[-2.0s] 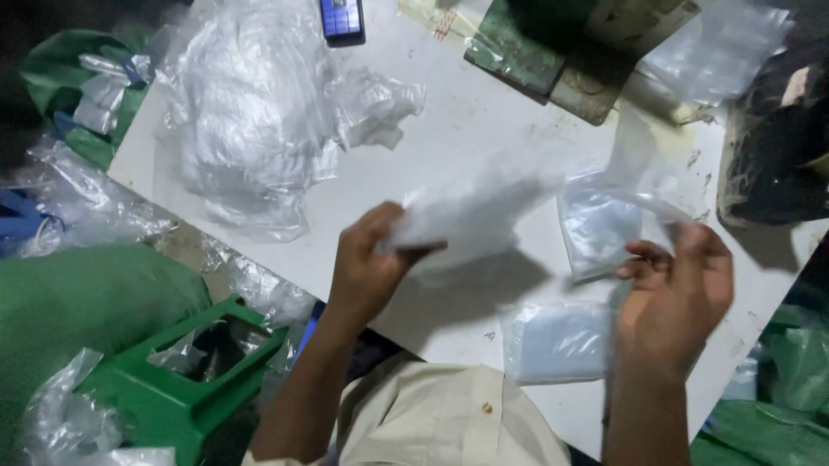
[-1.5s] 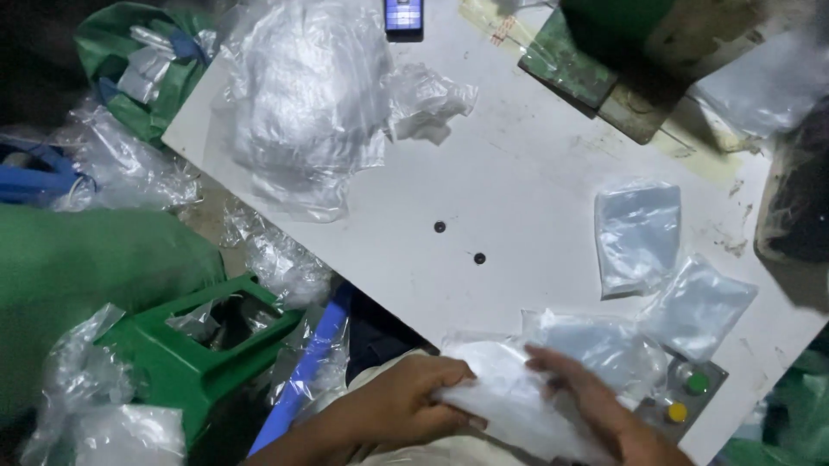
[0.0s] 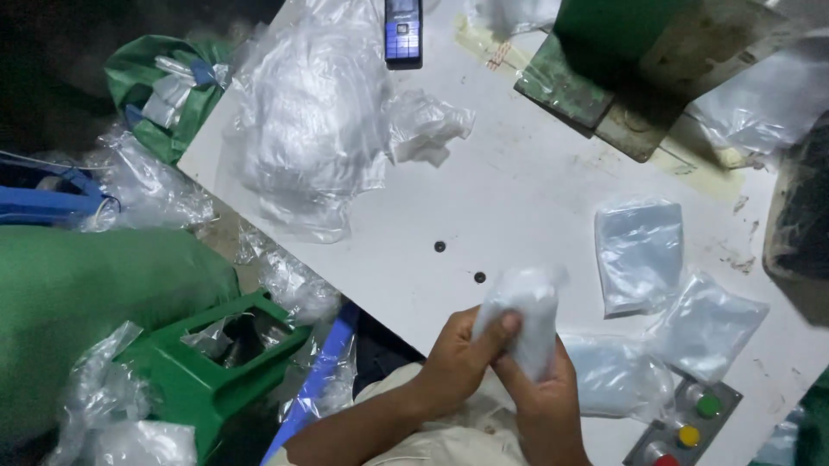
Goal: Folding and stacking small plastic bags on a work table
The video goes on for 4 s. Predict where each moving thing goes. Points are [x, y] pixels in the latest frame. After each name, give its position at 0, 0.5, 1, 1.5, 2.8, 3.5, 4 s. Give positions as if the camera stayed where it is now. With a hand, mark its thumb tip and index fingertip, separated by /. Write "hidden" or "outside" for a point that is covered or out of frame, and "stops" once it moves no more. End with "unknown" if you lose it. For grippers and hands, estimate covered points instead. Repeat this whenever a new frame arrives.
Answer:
bundle of small clear plastic bags: [522, 317] [542, 339] [571, 341] [582, 356] [494, 328] [536, 317] [494, 295]
thin clear wrapper bag: hidden hidden [411, 218] [442, 241] [454, 362] [483, 340] [475, 288]
left hand: [514, 317]/[507, 345] [368, 144]/[362, 137] [451, 260]/[436, 254] [407, 174]/[395, 168] [478, 332]/[479, 318] [477, 286]/[478, 303] [515, 334]/[507, 329]
right hand: [495, 351]/[505, 322] [522, 341]/[530, 316] [541, 348]/[558, 329] [548, 364]/[584, 333] [484, 352]/[485, 331] [529, 338]/[545, 321] [510, 355]/[509, 319]

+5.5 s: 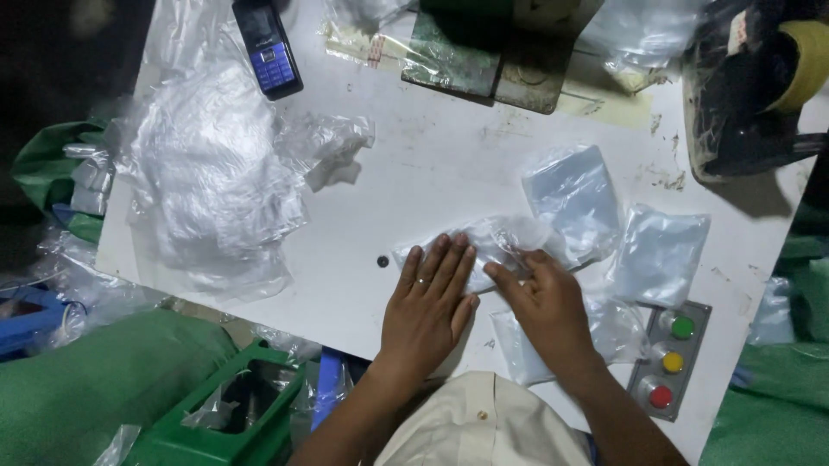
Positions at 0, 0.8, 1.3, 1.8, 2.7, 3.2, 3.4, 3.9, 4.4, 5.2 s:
bundle of small clear plastic bags: [482, 252] [470, 320] [459, 318] [460, 321] [506, 265] [532, 259] [582, 281] [686, 250] outside hidden
small square packet of plastic bags: [661, 256] [661, 256] [661, 256] [661, 256] [661, 256] [661, 256] [661, 256] [644, 268] outside hidden
long sleeve of stacked plastic bags: [589, 337] [589, 337] [589, 337] [589, 337] [589, 337] [589, 337] [589, 337] [589, 337] [589, 337] [680, 249]
thin clear wrapper bag: [490, 250] [471, 321] [460, 321] [459, 328] [492, 265] [516, 261] [563, 282] [668, 250] outside hidden
left hand: [477, 296]/[472, 248] [470, 309]/[459, 275] [448, 300]/[445, 276] [430, 299]/[440, 284] [495, 301]/[494, 308] [543, 300]/[545, 310] [557, 315]/[560, 317] [571, 312]/[560, 302] [556, 315]/[546, 305] [468, 257]/[471, 252]
right hand: [481, 261]/[500, 267] [474, 323]/[478, 259] [467, 317]/[468, 276] [463, 295]/[476, 290] outside [564, 286]/[576, 310] [575, 290]/[586, 296] [662, 248]/[725, 252] outside [722, 276]/[734, 286]

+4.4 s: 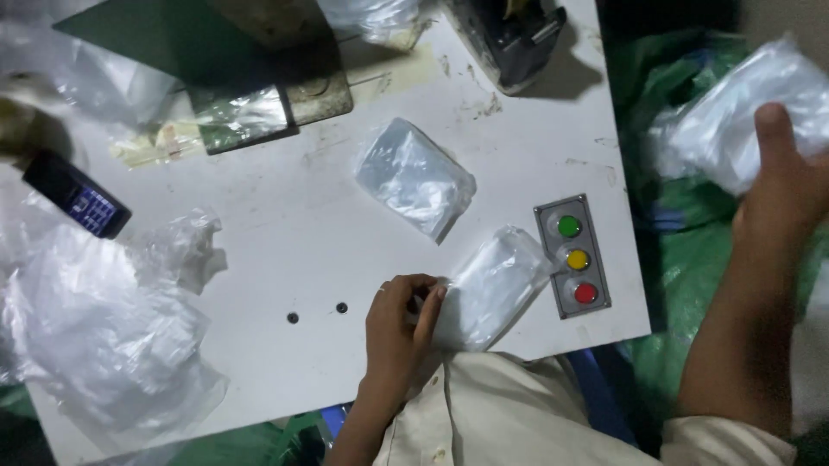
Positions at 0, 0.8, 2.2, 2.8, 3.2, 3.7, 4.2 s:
long sleeve of stacked plastic bags: [494, 290] [489, 189] [476, 156] stops
bundle of small clear plastic bags: [369, 16] hidden [404, 93] [492, 251] [439, 344] [450, 389] [413, 386]
bundle of small clear plastic bags: [97, 84] [97, 84] [106, 179] [317, 250] stops
single clear plastic bag: hidden hidden hidden [333, 76] [335, 109] [376, 318] hidden
left hand: [440, 292]/[434, 286] [323, 297]/[333, 286] [162, 223]/[81, 192] [437, 266]/[450, 249] [438, 403]/[431, 384] [432, 441]/[424, 393] [391, 396]/[376, 444]
right hand: [766, 108]/[812, 97] [538, 186]/[551, 189] [449, 152]/[439, 141] [477, 283]/[492, 233] [386, 70]/[397, 49] [441, 340]/[436, 324] [473, 336]/[467, 279]

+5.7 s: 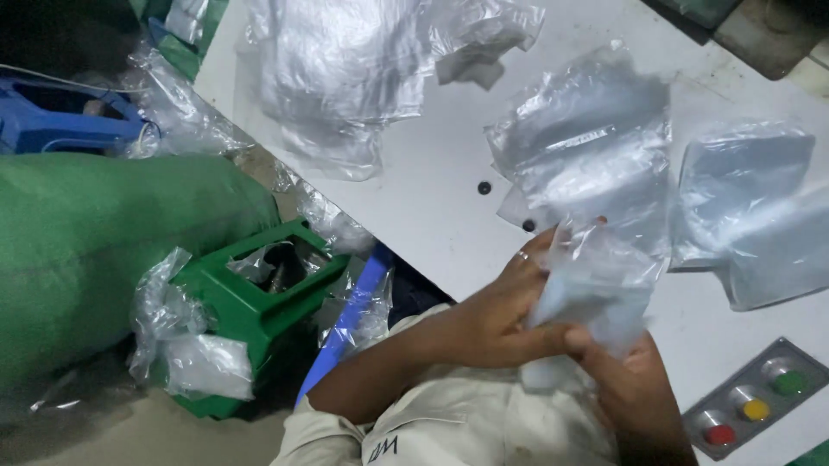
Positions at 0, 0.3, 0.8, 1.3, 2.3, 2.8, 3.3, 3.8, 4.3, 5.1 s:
bundle of small clear plastic bags: [589, 295] [670, 293] [631, 310] [611, 301] [706, 354] [698, 332] [683, 329] [650, 352] [640, 347] [725, 319]
thin clear wrapper bag: hidden hidden [446, 105] [550, 279] [716, 360] [698, 332] [683, 329] [650, 352] [640, 347] [725, 319]
left hand: [582, 339]/[607, 252] [406, 13]/[386, 28] [442, 130]/[441, 123] [547, 244]/[550, 258] [690, 375]/[711, 346] [646, 320]/[721, 315] [681, 322]/[686, 312] [654, 331]/[654, 312] [643, 308]/[638, 299] [722, 378]/[708, 388]
right hand: [574, 331]/[566, 296] [630, 313]/[631, 293] [598, 323]/[618, 295] [593, 312]/[626, 287] [768, 395]/[748, 367] [675, 358]/[768, 342] [599, 389]/[621, 361] [638, 367]/[702, 335] [651, 343]/[678, 323] outside

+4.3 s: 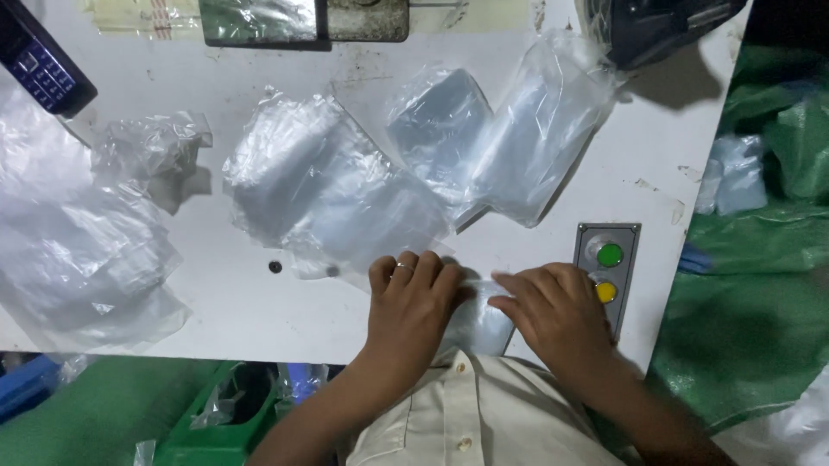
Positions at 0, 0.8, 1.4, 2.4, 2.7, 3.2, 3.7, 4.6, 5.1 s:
bundle of small clear plastic bags: [477, 317] [472, 285] [559, 292] hidden hidden hidden hidden hidden hidden
bundle of small clear plastic bags: [330, 184] [330, 184] [330, 184] [330, 186] [331, 197] [432, 332] [387, 288] [433, 232] [404, 233]
thin clear wrapper bag: [477, 317] [472, 285] [559, 292] hidden hidden hidden hidden hidden hidden
thin clear wrapper bag: hidden hidden hidden hidden hidden hidden hidden [82, 259] [312, 314]
left hand: [461, 281]/[448, 279] [496, 339]/[493, 352] [519, 333]/[521, 334] [285, 277]/[212, 261] [304, 233]/[271, 240] [356, 384]/[307, 419] [334, 359]/[335, 340] [167, 277]/[161, 275] [243, 290]/[272, 292]
right hand: [490, 303]/[494, 275] [709, 31]/[735, 78] [543, 295]/[586, 292] [344, 203]/[347, 142] [332, 229]/[358, 157] [485, 299]/[485, 245] [368, 341]/[377, 287] [384, 296]/[406, 240] [381, 286]/[397, 264]

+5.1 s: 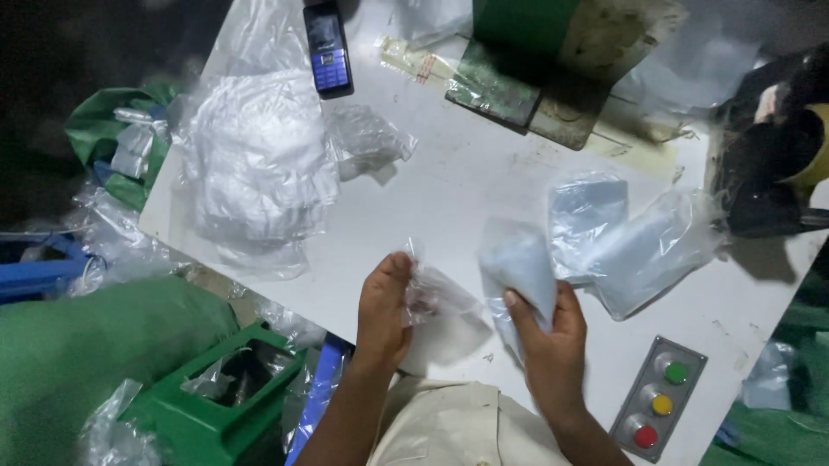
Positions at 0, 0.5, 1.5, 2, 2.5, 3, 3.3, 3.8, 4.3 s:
bundle of small clear plastic bags: [518, 272] [524, 274] [468, 286] [491, 257] [487, 297] [472, 314] [476, 330] [505, 316] [548, 296]
thin clear wrapper bag: [440, 298] [465, 289] [466, 288] [494, 257] [486, 301] [471, 320] [474, 337] [489, 321] [532, 298]
left hand: [401, 256]/[416, 268] [436, 251]/[457, 273] [534, 325]/[524, 314] [490, 284]/[489, 246] [475, 288]/[480, 277] [453, 302]/[467, 296] [470, 317]/[468, 308] [471, 328]/[463, 325] [541, 345]/[531, 349]
right hand: [510, 296]/[523, 287] [513, 302]/[527, 280] [524, 289]/[513, 269] [495, 283]/[515, 260] [480, 336]/[508, 293] [478, 360]/[470, 339] [493, 329]/[497, 316] [600, 290]/[606, 275] [795, 228]/[813, 258]

